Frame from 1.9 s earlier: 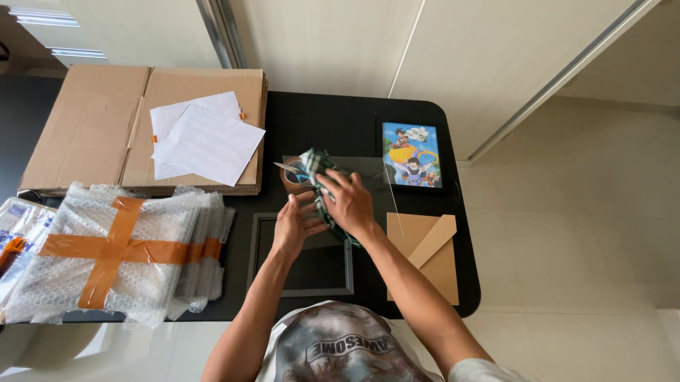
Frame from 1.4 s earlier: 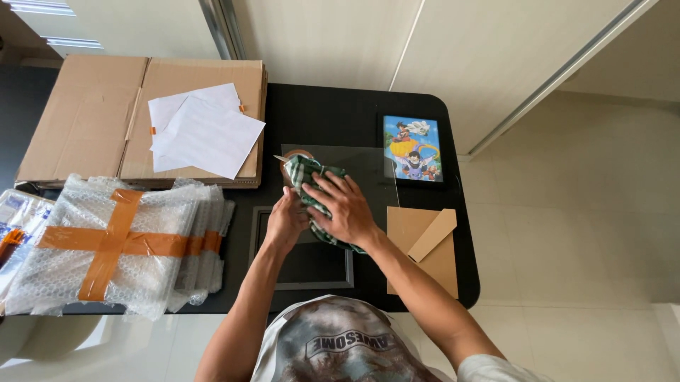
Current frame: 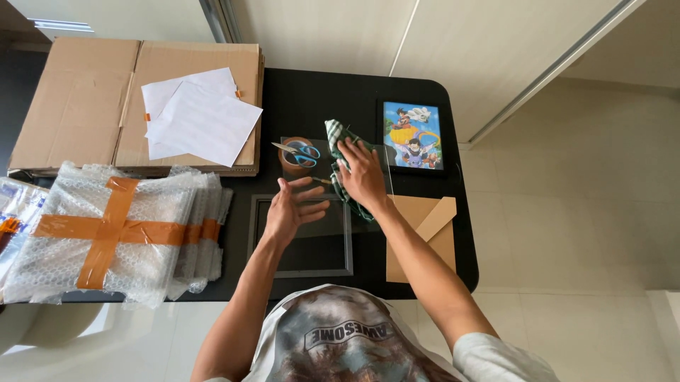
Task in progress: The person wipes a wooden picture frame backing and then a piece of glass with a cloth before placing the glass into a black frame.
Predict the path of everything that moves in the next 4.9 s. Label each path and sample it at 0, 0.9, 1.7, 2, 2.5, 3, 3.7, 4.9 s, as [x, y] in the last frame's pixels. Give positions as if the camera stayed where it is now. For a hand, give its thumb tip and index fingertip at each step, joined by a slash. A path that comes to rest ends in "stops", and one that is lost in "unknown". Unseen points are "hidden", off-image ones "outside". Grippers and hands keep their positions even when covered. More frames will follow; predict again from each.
clear glass pane: [336, 187] [310, 191] [253, 180] [235, 179] [216, 175] [248, 147] [243, 145] [293, 153]
green plaid cloth: [344, 161] [294, 178] [217, 197] [240, 177] [204, 181] [236, 184] [337, 178] [284, 209]
left hand: [280, 177]/[311, 179] [244, 193]/[281, 188] [191, 175]/[225, 182] [173, 180]/[216, 179] [147, 180]/[194, 177] [181, 166]/[215, 157] [169, 157]/[210, 152] [228, 137]/[261, 133]
right hand: [340, 164]/[338, 142] [290, 187]/[282, 167] [211, 215]/[203, 192] [230, 179]/[231, 160] [205, 191]/[191, 170] [253, 202]/[227, 183] [341, 167]/[339, 155] [299, 210]/[279, 197]

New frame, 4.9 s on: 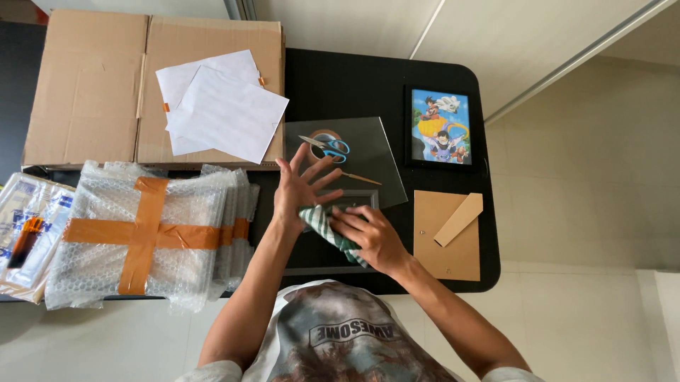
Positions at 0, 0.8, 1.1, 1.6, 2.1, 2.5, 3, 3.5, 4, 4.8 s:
clear glass pane: [340, 170] [352, 190] [344, 197] [325, 206] [318, 205] [323, 202] [306, 201] [312, 200] [306, 169] [302, 168]
green plaid cloth: [334, 231] [326, 210] [331, 178] [320, 184] [280, 185] [280, 187] [347, 174] [338, 175] [294, 218] [376, 187]
left hand: [276, 157]/[304, 146] [287, 172]/[314, 158] [281, 179]/[309, 165] [263, 191]/[288, 174] [253, 196]/[278, 177] [254, 196]/[277, 176] [240, 199]/[268, 176] [244, 195]/[272, 172] [245, 177]/[263, 154] [234, 171]/[257, 147]
right hand: [348, 231]/[329, 220] [330, 216]/[304, 212] [335, 185]/[310, 168] [315, 192]/[297, 170] [276, 193]/[250, 179] [277, 191]/[252, 174] [346, 168]/[332, 145] [339, 174]/[324, 150] [301, 236]/[277, 216] [374, 179]/[363, 154]

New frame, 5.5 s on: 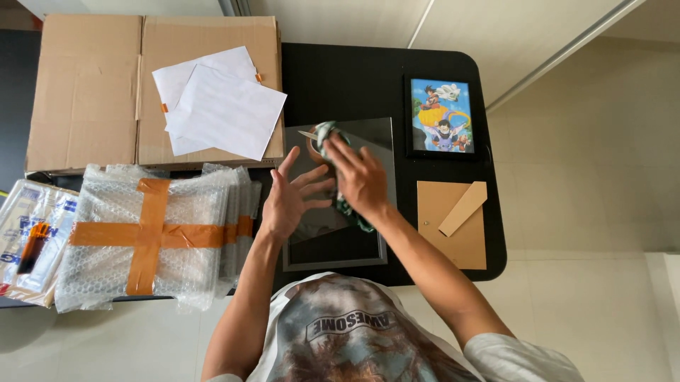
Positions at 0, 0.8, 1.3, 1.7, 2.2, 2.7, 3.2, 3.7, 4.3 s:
clear glass pane: [338, 176] [329, 179] [337, 171] [344, 156] [331, 179] [314, 200] [444, 209] [445, 220] [459, 219]
green plaid cloth: [338, 170] [397, 195] [366, 187] [339, 208] [389, 193] [355, 213] [358, 206] [358, 206] [354, 200]
left hand: [270, 171]/[296, 148] [244, 168]/[277, 146] [269, 145]/[300, 148] [292, 150]/[307, 136] [278, 171]/[295, 158] [272, 191]/[282, 177] [415, 208]/[416, 203] [424, 227]/[415, 213] [372, 228]/[364, 203]
right hand: [341, 166]/[325, 144] [393, 180]/[392, 165] [370, 197]/[349, 186] [327, 236]/[326, 212] [387, 165]/[383, 158] [364, 191]/[367, 184] [490, 224]/[492, 211] [480, 231]/[485, 223] [485, 229]/[495, 220]

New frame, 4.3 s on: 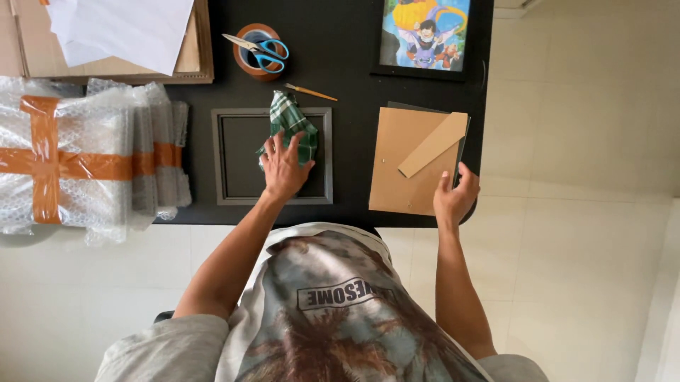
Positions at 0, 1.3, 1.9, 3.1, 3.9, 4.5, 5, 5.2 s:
green plaid cloth: [290, 132] [301, 171] [267, 172] [267, 172] [310, 130] [377, 119] stops
left hand: [311, 166]/[300, 136] [214, 150]/[196, 140] [217, 171]/[204, 156] [219, 174]/[215, 153] [235, 195]/[223, 181] [276, 195]/[271, 192] stops
right hand: [446, 175]/[459, 164] [277, 162]/[299, 148] [255, 111]/[273, 115] [248, 109]/[264, 113] [317, 132]/[323, 118] [324, 149]/[324, 143] [313, 160]/[315, 147] [314, 160]/[315, 147]

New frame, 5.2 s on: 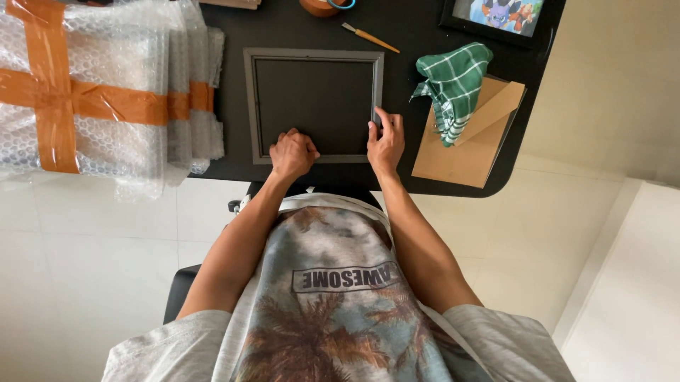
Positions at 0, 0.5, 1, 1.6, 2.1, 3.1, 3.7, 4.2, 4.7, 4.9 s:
green plaid cloth: [454, 87] [454, 87] [454, 87] [452, 84] [454, 39] [422, 53] [438, 33] outside outside outside
empty black picture frame: [314, 106] [314, 106] [315, 109] [316, 85] [373, 102] [373, 131] [387, 127] [394, 123] [386, 103] [394, 101]
left hand: [316, 155]/[312, 155] [317, 154]/[313, 153] [273, 132]/[243, 109] [211, 60]/[239, 92] [306, 58]/[295, 91] [290, 39]/[324, 81] [348, 85]/[355, 87] [325, 88]/[330, 98] [292, 75]/[308, 74] [275, 65]/[295, 66]
right hand: [371, 123]/[376, 109] [375, 133]/[374, 112] [374, 130]/[383, 115] [448, 109]/[482, 76] [490, 21]/outside [396, 1]/outside [421, 71]/outside outside outside outside

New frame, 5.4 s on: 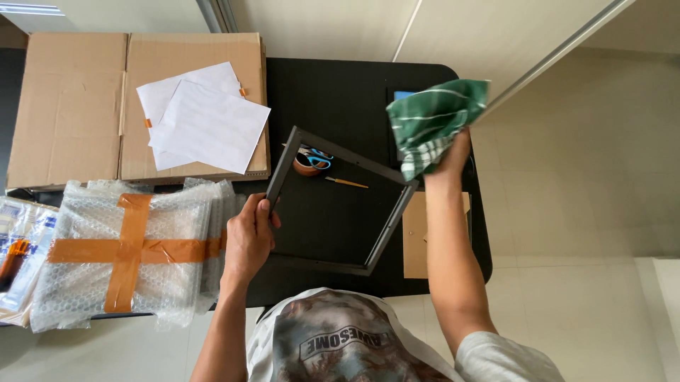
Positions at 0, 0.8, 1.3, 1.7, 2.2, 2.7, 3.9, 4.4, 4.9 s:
green plaid cloth: [433, 122] [365, 190] [478, 116] [393, 162] [405, 118] [402, 135] [393, 136] [350, 211] [333, 170]
empty black picture frame: [333, 204] [329, 214] [333, 200] [337, 193] [338, 181] [311, 186] [274, 213] [263, 199] [252, 180]
left hand: [263, 202]/[276, 203] [327, 176]/[333, 144] [300, 175]/[301, 154] [294, 173]/[296, 150] [285, 169]/[285, 145] [250, 182]/[245, 158] [195, 167]/[205, 178] [161, 178]/[180, 184] [150, 170]/[173, 173]
right hand: [453, 93]/[448, 87] [346, 178]/[349, 161] [507, 95]/[501, 92] [398, 145]/[389, 135] [405, 112]/[419, 87] [403, 110]/[404, 94] [441, 104]/[426, 87] [328, 182]/[322, 173] [329, 170]/[321, 158]

